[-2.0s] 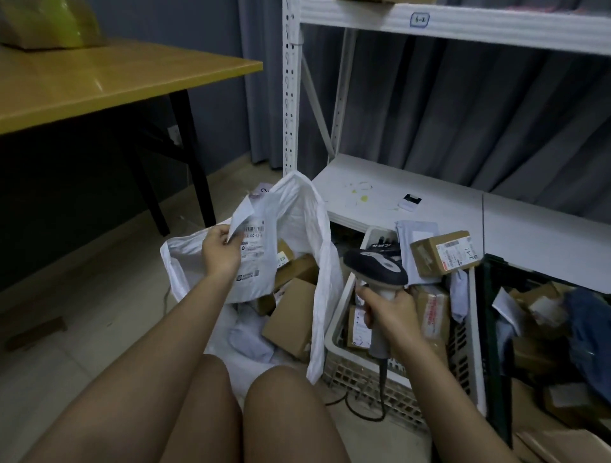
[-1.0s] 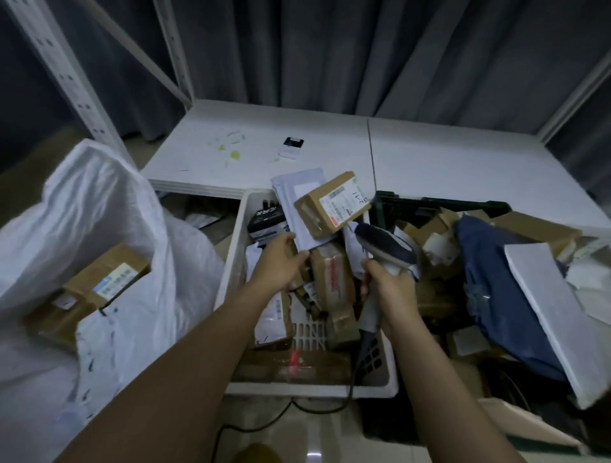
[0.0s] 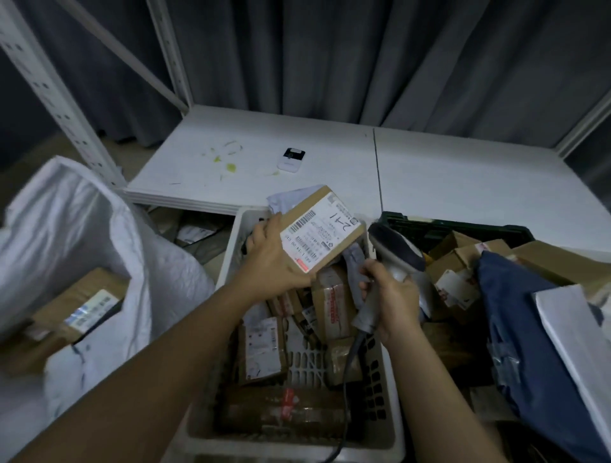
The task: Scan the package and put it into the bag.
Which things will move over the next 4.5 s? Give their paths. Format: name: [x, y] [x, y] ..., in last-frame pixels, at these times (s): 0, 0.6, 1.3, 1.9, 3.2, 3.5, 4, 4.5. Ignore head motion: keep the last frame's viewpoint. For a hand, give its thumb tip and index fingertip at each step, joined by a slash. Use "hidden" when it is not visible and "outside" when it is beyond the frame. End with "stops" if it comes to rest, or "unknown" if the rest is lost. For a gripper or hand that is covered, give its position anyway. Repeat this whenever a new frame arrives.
handheld barcode scanner: [392, 261] [345, 401] outside outside [197, 301] [249, 317] [381, 310] [355, 240]
brown box with label marked 2-11: [313, 232] [171, 449] outside outside [95, 285] [89, 297] stops
flat grey mailer marked 010: [291, 200] [291, 200] [291, 200] [291, 200] [291, 200] [291, 200] [291, 200] [304, 231]
left hand: [319, 278]/[284, 212] outside unknown
right hand: [365, 262]/[367, 264] [251, 440]/[293, 387] outside outside [175, 314]/[183, 323] [224, 328]/[233, 339] [358, 310]/[365, 307] [333, 238]/[340, 245]

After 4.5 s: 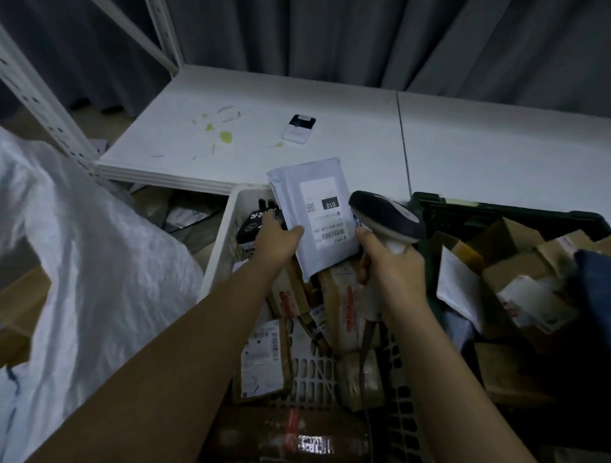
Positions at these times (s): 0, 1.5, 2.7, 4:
handheld barcode scanner: [387, 230] hidden hidden [121, 320]
large white woven sack: [76, 296] [76, 296] [76, 296] [41, 371]
flat grey mailer marked 010: [315, 216] hidden hidden outside

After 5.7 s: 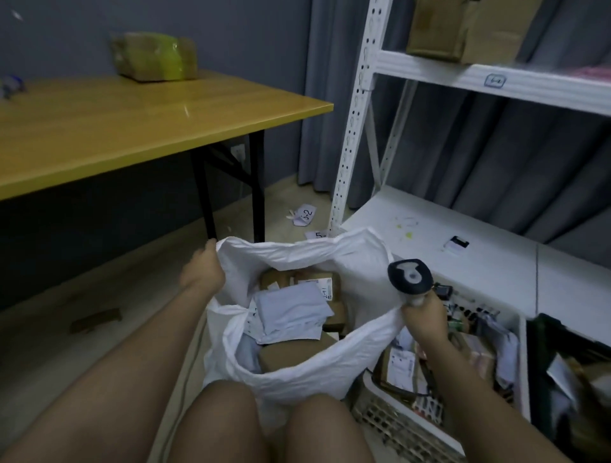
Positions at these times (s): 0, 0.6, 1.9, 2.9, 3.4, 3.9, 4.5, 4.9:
handheld barcode scanner: [411, 284] [417, 253] [454, 230] [566, 401] [559, 417] [546, 409] [546, 409] [517, 363]
large white woven sack: [301, 315] [270, 320] [316, 300] [306, 295] stops
small brown box with blue-cornered label: hidden hidden [472, 416] [472, 416] [472, 416] [467, 414] [465, 373] [422, 334]
left hand: [214, 267]/[211, 240] [304, 246]/[305, 222] [309, 194]/[309, 188] [457, 365]/[452, 356] [486, 408]/[483, 401] [487, 445]/[481, 401] [468, 388]/[450, 347] [414, 309]/[395, 308]
right hand: [410, 308]/[409, 303] [397, 258]/[409, 262] [437, 245]/[444, 242] [540, 409]/[544, 409] [536, 417]/[547, 421] [525, 406]/[528, 408] [521, 397]/[535, 400] [478, 359]/[497, 344]

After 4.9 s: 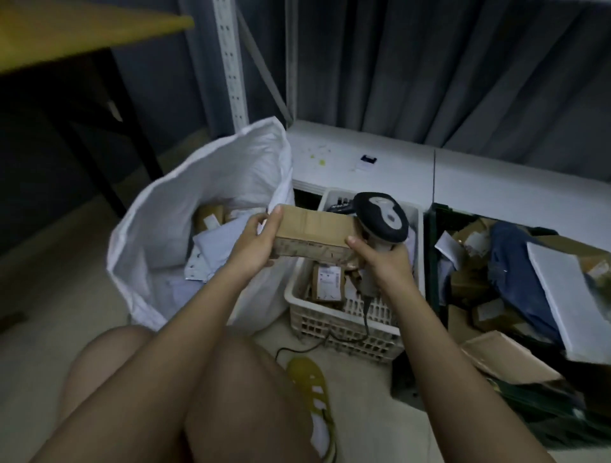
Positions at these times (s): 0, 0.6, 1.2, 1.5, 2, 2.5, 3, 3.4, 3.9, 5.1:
handheld barcode scanner: [380, 229] [313, 201] [310, 210] [296, 221] [293, 226] [312, 219] [375, 243] [390, 240] [378, 236] [364, 192]
small brown box with blue-cornered label: [315, 235] [256, 196] [248, 207] [250, 214] [249, 217] [212, 178] [265, 202] [265, 202] [265, 202] hidden
crumpled grey mailer marked 231: [326, 243] [326, 243] [326, 243] [326, 243] [326, 243] [326, 243] [326, 243] [326, 243] [326, 240] [314, 224]
left hand: [279, 203]/[275, 212] [223, 195]/[205, 173] [230, 214]/[216, 189] [236, 219]/[219, 195] [234, 221]/[214, 197] [213, 198]/[193, 189] [286, 213]/[286, 200] [336, 234]/[328, 227] [339, 257]/[327, 243] [314, 180]/[307, 166]
right hand: [346, 235]/[368, 221] [279, 202]/[286, 200] [294, 219]/[302, 213] [274, 243]/[285, 243] [267, 241]/[280, 249] [291, 225]/[299, 235] [358, 249]/[366, 259] [372, 239]/[379, 248] [365, 238]/[370, 243] [334, 201]/[346, 194]

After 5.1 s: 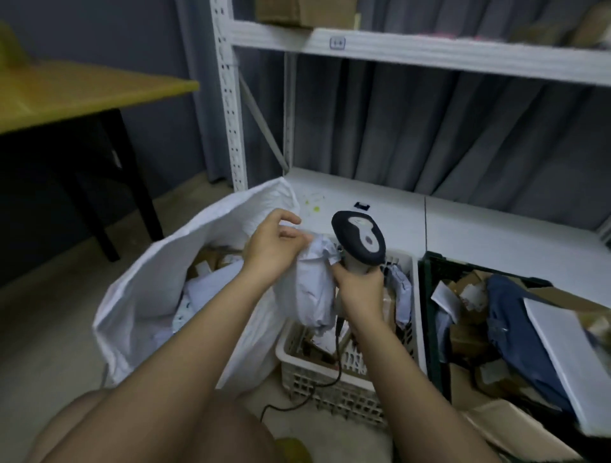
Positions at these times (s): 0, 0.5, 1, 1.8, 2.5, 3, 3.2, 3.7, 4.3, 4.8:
handheld barcode scanner: [359, 250] [312, 202] [265, 232] [297, 212] [296, 214] [281, 275] [283, 278] [293, 274] [353, 290] [397, 320]
crumpled grey mailer marked 231: [308, 282] [247, 240] [210, 245] [245, 257] [244, 280] [222, 254] [222, 251] [229, 265] [221, 291] [221, 291]
taped brown box with large white label: [327, 341] [327, 341] [327, 341] [327, 341] [327, 341] [327, 341] [327, 341] [327, 341] [327, 341] [337, 332]
left hand: [308, 238]/[301, 225] [189, 202]/[210, 214] [188, 253]/[187, 236] [186, 268]/[148, 231] [208, 246]/[199, 252] [188, 241]/[182, 245] [188, 240]/[182, 244] [196, 249]/[190, 253] [274, 262]/[274, 246] [348, 321]/[338, 311]
right hand: [329, 259]/[341, 251] [273, 229]/[284, 214] [233, 265]/[238, 247] [271, 238]/[284, 232] [275, 228]/[286, 220] [264, 298]/[278, 305] [265, 300]/[281, 311] [269, 289]/[284, 301] [339, 294]/[346, 291] [387, 322]/[393, 317]

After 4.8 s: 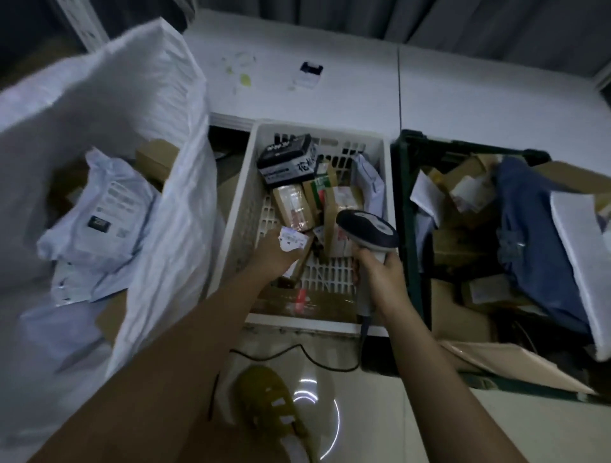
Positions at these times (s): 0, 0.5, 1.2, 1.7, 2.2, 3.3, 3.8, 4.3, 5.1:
handheld barcode scanner: [368, 242] [346, 232] [356, 197] [167, 127] hidden hidden [206, 181] [344, 210] [348, 157]
taped brown box with large white label: [292, 252] [286, 251] [286, 190] [111, 147] [15, 150] [82, 152] [103, 161] [196, 141] [196, 141]
left hand: [301, 249]/[287, 235] [312, 273]/[267, 238] [310, 231]/[232, 172] outside unknown
right hand: [355, 248]/[362, 237] [335, 233]/[343, 231] [309, 190]/[334, 192] outside/[131, 109] unknown

